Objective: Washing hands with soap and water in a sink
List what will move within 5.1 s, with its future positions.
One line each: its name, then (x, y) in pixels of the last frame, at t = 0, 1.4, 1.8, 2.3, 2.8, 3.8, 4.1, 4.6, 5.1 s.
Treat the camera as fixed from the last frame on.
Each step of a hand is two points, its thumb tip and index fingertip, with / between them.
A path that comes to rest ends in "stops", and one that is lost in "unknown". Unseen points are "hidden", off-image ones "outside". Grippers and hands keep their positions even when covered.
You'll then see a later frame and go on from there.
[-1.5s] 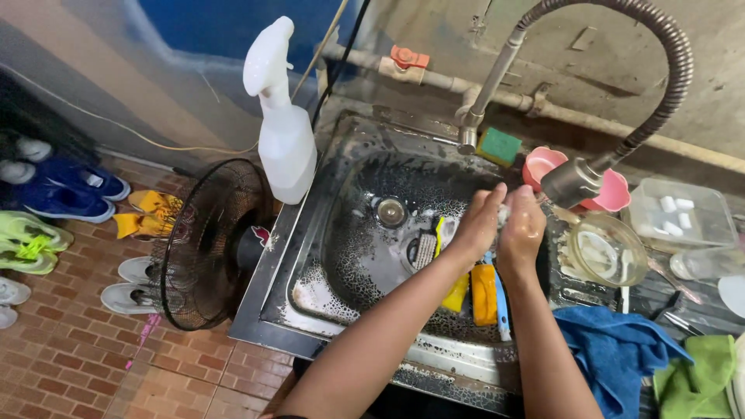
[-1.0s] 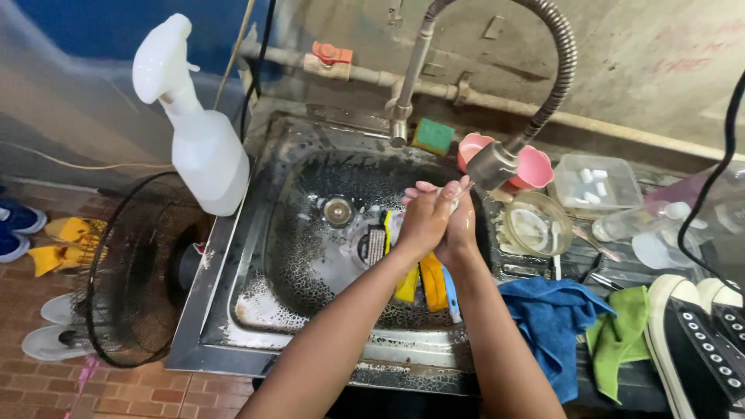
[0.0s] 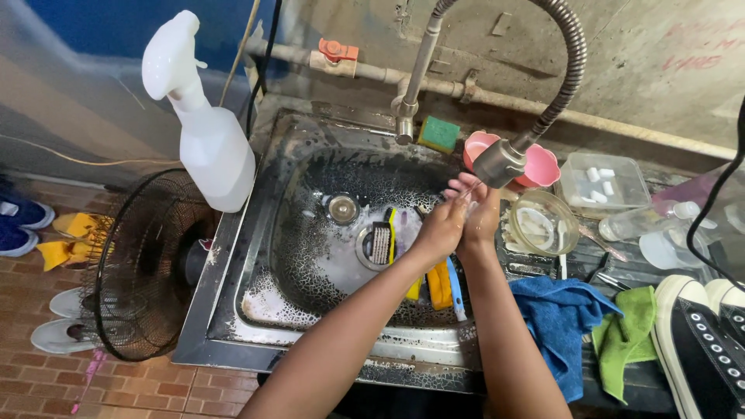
bunch of white shoelaces: (464, 203) (414, 180) (407, 178) (456, 194) (448, 207) (441, 194) (441, 209) (450, 200) (445, 191)
left hand: (466, 198)/(476, 204) (387, 160)/(416, 171) (381, 156)/(405, 164) (476, 189)/(474, 180) (426, 183)/(453, 205) (461, 191)/(447, 192) (440, 170)/(438, 180) (444, 181)/(456, 190) (456, 196)/(448, 180)
right hand: (491, 177)/(461, 176) (418, 216)/(438, 175) (410, 247)/(427, 185) (471, 180)/(449, 176) (466, 179)/(455, 162) (472, 174)/(442, 193) (465, 173)/(448, 202) (460, 173)/(448, 167) (474, 173)/(438, 189)

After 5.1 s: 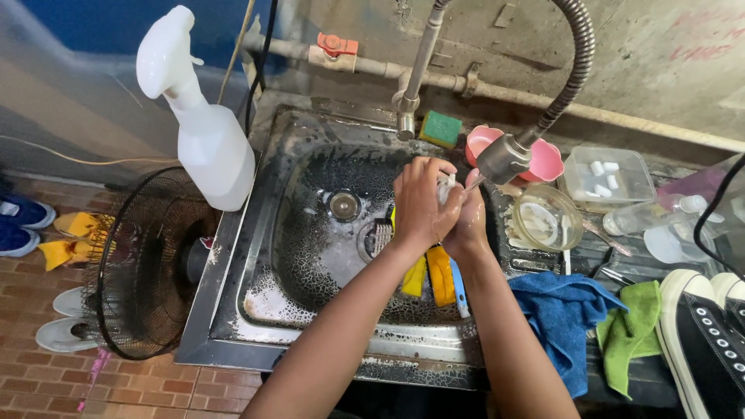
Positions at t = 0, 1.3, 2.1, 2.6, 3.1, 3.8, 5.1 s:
bunch of white shoelaces: (446, 187) (452, 193) (454, 191) (451, 189) (451, 195) stops
left hand: (458, 193)/(449, 176) (461, 198)/(455, 175) (448, 171)/(453, 180) (449, 193)/(444, 192) (440, 168)/(460, 183) (452, 186)/(463, 209) (452, 184)/(467, 199)
right hand: (475, 168)/(439, 185) (475, 171)/(443, 185) (470, 170)/(464, 166) (455, 183)/(446, 190) (439, 190)/(434, 209) (449, 175)/(451, 182) (463, 171)/(453, 169)

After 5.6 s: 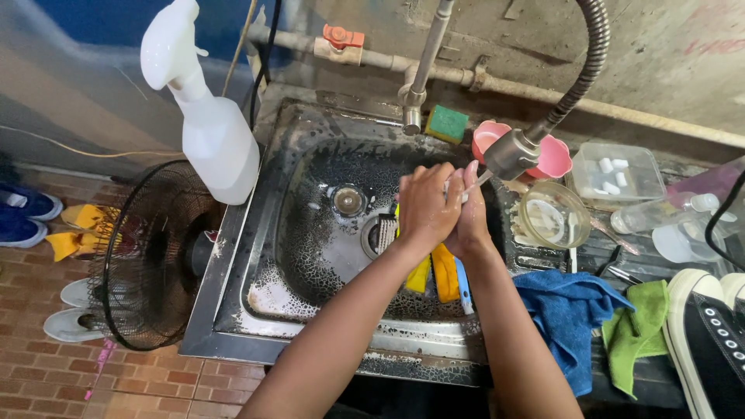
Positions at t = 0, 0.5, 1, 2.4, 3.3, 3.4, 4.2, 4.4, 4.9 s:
bunch of white shoelaces: (455, 192) (453, 195) (452, 197) (455, 192) (443, 206) (444, 204) (433, 189) (427, 200) (438, 204)
left hand: (461, 179)/(452, 189) (452, 163)/(474, 184) (450, 177)/(461, 193) (456, 178)/(474, 183) (413, 153)/(386, 124) (416, 151)/(387, 121) (418, 166)/(446, 174) (422, 162)/(430, 184) (445, 177)/(456, 185)
right hand: (470, 168)/(443, 172) (466, 169)/(447, 172) (472, 166)/(450, 173) (460, 167)/(457, 170) (467, 162)/(452, 193) (467, 163)/(451, 195) (438, 181)/(444, 179) (443, 182)/(453, 175) (454, 173)/(437, 155)

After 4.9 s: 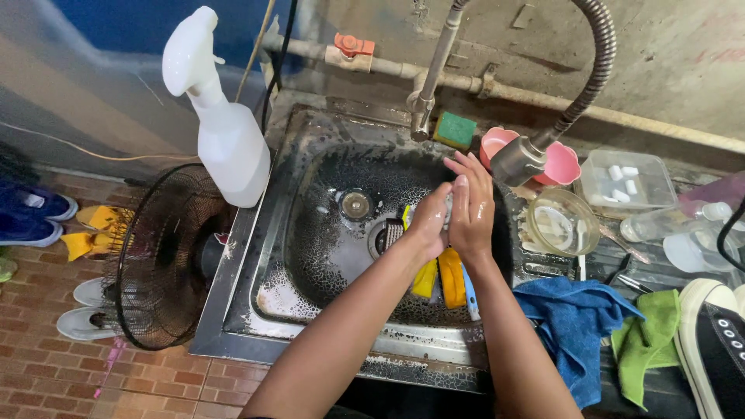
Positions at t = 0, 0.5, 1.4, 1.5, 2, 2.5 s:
bunch of white shoelaces: (448, 209) (487, 198) (458, 201) (450, 198) (454, 203) (476, 199)
left hand: (455, 183)/(466, 191) (416, 164)/(445, 178) (452, 166)/(468, 191) (442, 167)/(453, 202) (440, 172)/(456, 193) (426, 173)/(473, 201)
right hand: (464, 180)/(447, 161) (498, 172)/(476, 175) (478, 181)/(474, 162) (470, 183)/(459, 166) (469, 185)/(462, 161) (481, 172)/(455, 180)

